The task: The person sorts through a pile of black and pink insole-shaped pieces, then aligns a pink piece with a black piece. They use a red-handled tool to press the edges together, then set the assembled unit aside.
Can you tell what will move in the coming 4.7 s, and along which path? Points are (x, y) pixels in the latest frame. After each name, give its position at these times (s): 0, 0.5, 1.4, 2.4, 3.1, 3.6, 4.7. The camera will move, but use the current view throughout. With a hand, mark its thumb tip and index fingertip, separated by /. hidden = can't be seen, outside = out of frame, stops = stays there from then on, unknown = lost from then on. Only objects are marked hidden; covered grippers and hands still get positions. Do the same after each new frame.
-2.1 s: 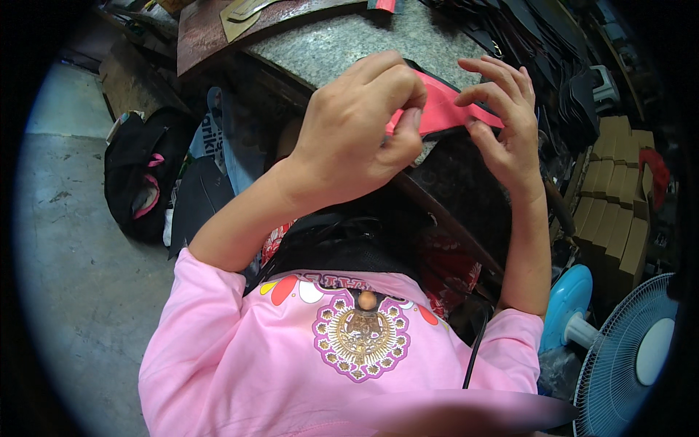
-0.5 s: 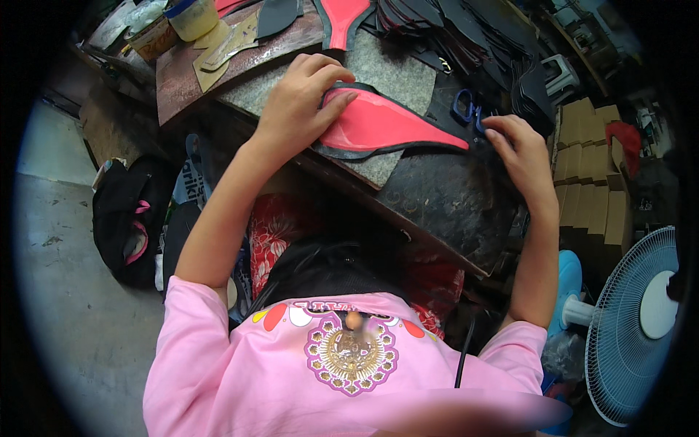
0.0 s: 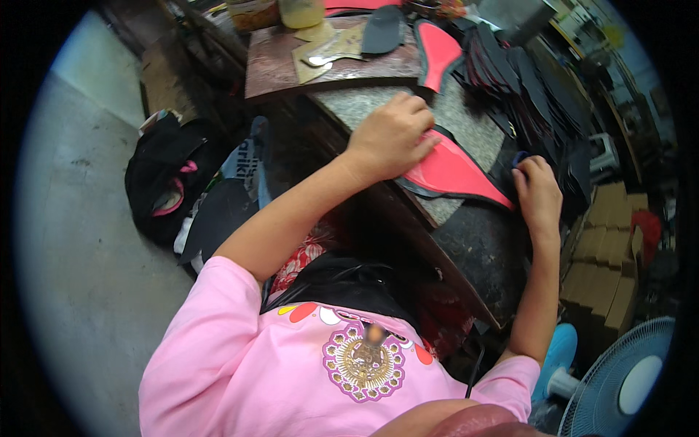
pink insole-shaped piece with black edging: (448, 169) (445, 171) (445, 167) (445, 167) (447, 177) (444, 189) (444, 194)
blue-handled scissors: (520, 160) (562, 181) (557, 175) (518, 184) stops
red-handled pressing tool: hidden hidden hidden hidden (552, 138) (579, 160) (542, 148)
left hand: (436, 140)/(426, 126) (445, 147)/(445, 112) (428, 12)/outside unknown
right hand: (517, 170)/(522, 168) (609, 196)/(593, 180) (589, 183)/(577, 175) (531, 148)/(545, 104) (546, 131)/(525, 124) (561, 142)/(553, 131) (501, 146)/(502, 143)

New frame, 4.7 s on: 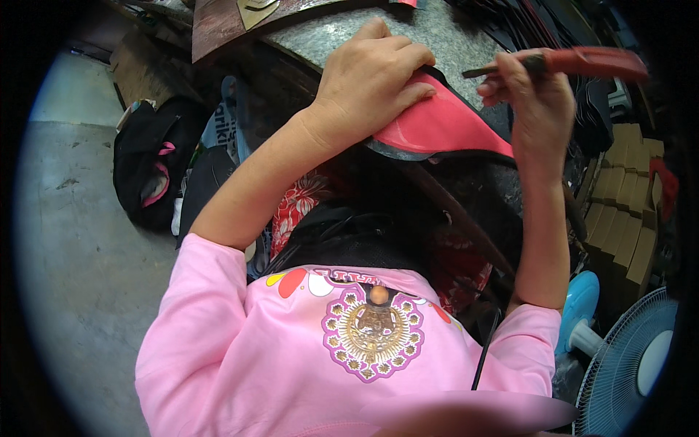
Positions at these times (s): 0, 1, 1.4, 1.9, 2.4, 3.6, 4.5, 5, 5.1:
pink insole-shaped piece with black edging: (439, 122) (432, 123) (431, 124) (426, 119) (425, 123) (424, 122) (435, 129) stops
red-handled pressing tool: (557, 62) (510, 61) (524, 63) (514, 56) (507, 66) (503, 49) (516, 57) (510, 49) (504, 49)
left hand: (430, 90)/(431, 60) (424, 90)/(423, 77) (426, 90)/(423, 77) (410, 83)/(411, 57) (406, 89)/(414, 73) (406, 90)/(404, 69) (411, 92)/(412, 74) (410, 92)/(411, 70) (410, 91)/(410, 68)
right hand: (504, 59)/(505, 56) (452, 63)/(465, 68) (476, 55)/(479, 66) (457, 60)/(464, 68) (451, 62)/(461, 68) (447, 49)/(457, 57) (466, 52)/(474, 62) (457, 49)/(465, 57) (446, 53)/(457, 60)

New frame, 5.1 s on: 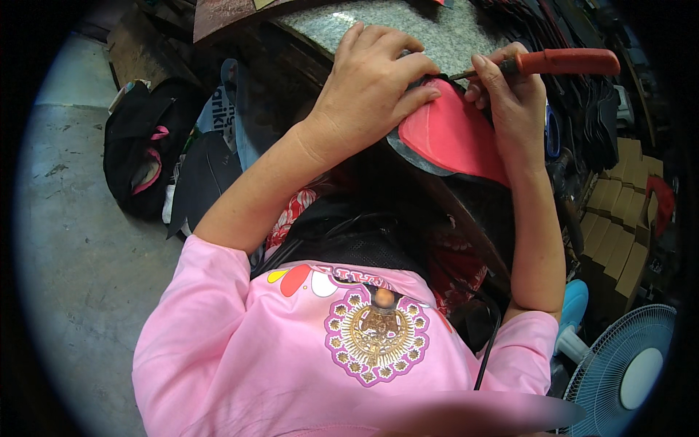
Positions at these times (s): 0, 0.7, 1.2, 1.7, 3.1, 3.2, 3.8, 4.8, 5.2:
pink insole-shaped piece with black edging: (454, 135) (454, 136) (466, 145) (466, 146) (462, 150) (462, 150) (466, 146) (438, 150) (436, 151)
red-handled pressing tool: (532, 63) (526, 63) (538, 67) (547, 76) (536, 81) (536, 81) (533, 69) (538, 65) (540, 72)
left hand: (430, 92)/(432, 69) (431, 94)/(430, 73) (441, 101)/(440, 76) (437, 100)/(442, 77) (437, 104)/(437, 83) (438, 104)/(437, 83) (432, 96)/(439, 64) (442, 90)/(443, 56) (439, 94)/(442, 77)
right hand: (472, 58)/(482, 67) (465, 57)/(474, 65) (484, 62)/(493, 72) (497, 59)/(501, 71) (478, 66)/(488, 74) (476, 66)/(487, 74) (476, 63)/(486, 72) (480, 60)/(491, 67) (487, 62)/(493, 70)

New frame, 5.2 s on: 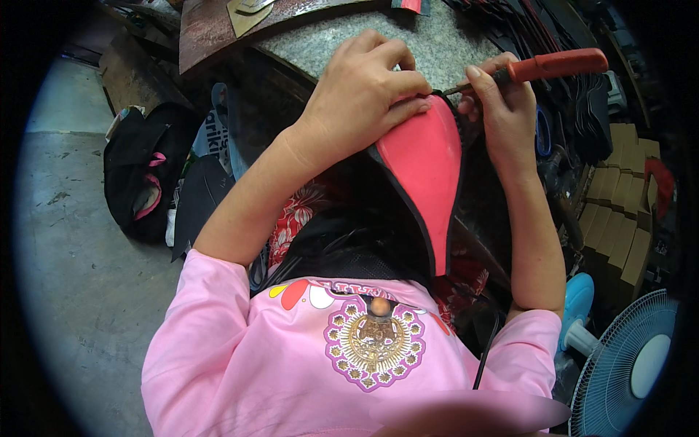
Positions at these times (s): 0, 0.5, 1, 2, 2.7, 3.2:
red-handled pressing tool: (522, 71) (525, 74) (515, 62) (519, 66) (504, 73) (519, 62)
left hand: (422, 105)/(424, 87) (423, 104)/(424, 86) (422, 104)/(418, 82) (407, 101)/(412, 88) (408, 100)/(411, 87) (402, 95)/(406, 84)
right hand: (467, 67)/(474, 75) (466, 67)/(475, 73) (455, 66)/(467, 72) (462, 65)/(469, 69) (439, 71)/(451, 76) (463, 82)/(475, 81)

